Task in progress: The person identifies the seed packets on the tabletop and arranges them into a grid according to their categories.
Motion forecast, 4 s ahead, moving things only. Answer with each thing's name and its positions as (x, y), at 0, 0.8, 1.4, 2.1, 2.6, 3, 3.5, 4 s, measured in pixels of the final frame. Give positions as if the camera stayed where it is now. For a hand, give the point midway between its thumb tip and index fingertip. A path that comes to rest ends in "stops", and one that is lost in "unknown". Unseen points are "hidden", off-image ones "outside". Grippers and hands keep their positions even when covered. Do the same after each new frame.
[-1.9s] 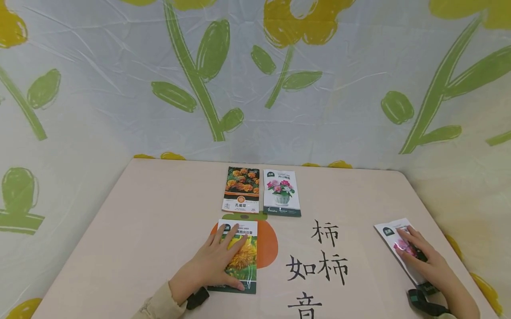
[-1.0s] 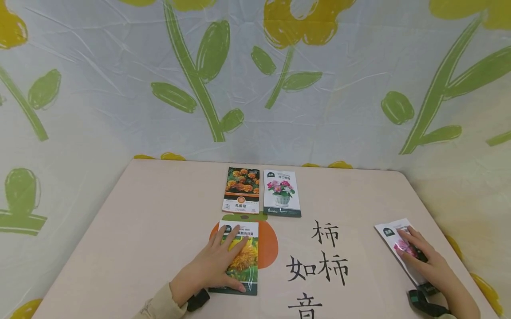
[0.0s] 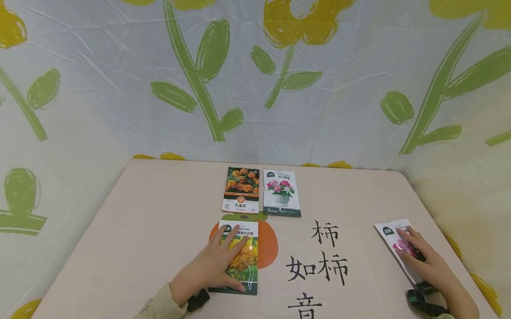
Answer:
white seed packet with pink flowers: (409, 252) (402, 254) (392, 255) (386, 255) (381, 256) (377, 257) (374, 257) (371, 257)
right hand: (406, 240) (400, 240) (391, 242) (386, 245) (381, 246) (376, 248) (374, 248) (369, 248)

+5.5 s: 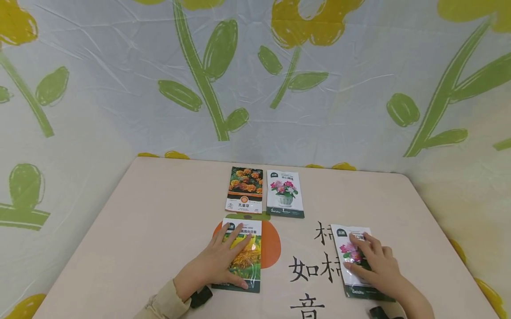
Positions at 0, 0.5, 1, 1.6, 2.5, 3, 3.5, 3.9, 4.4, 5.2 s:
white seed packet with pink flowers: (359, 259) (352, 259) (351, 259) (349, 259) (344, 259) (338, 258) (331, 259) (325, 259) (316, 259) (305, 257)
right hand: (356, 250) (350, 251) (348, 251) (346, 251) (340, 249) (335, 250) (327, 250) (322, 250) (313, 249) (300, 249)

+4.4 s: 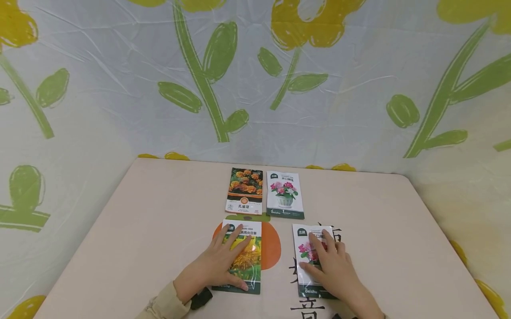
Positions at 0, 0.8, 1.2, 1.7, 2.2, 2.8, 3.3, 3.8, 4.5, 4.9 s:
white seed packet with pink flowers: (316, 260) (305, 258) (299, 258) (295, 258) (292, 258) stops
right hand: (314, 250) (300, 250) (296, 249) (290, 248) (288, 248) (294, 257) (295, 260) (293, 262) (291, 263) unknown

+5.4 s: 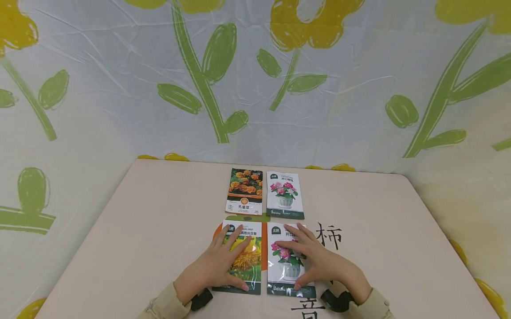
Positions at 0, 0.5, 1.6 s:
right hand: (291, 264) (291, 264) (301, 237)

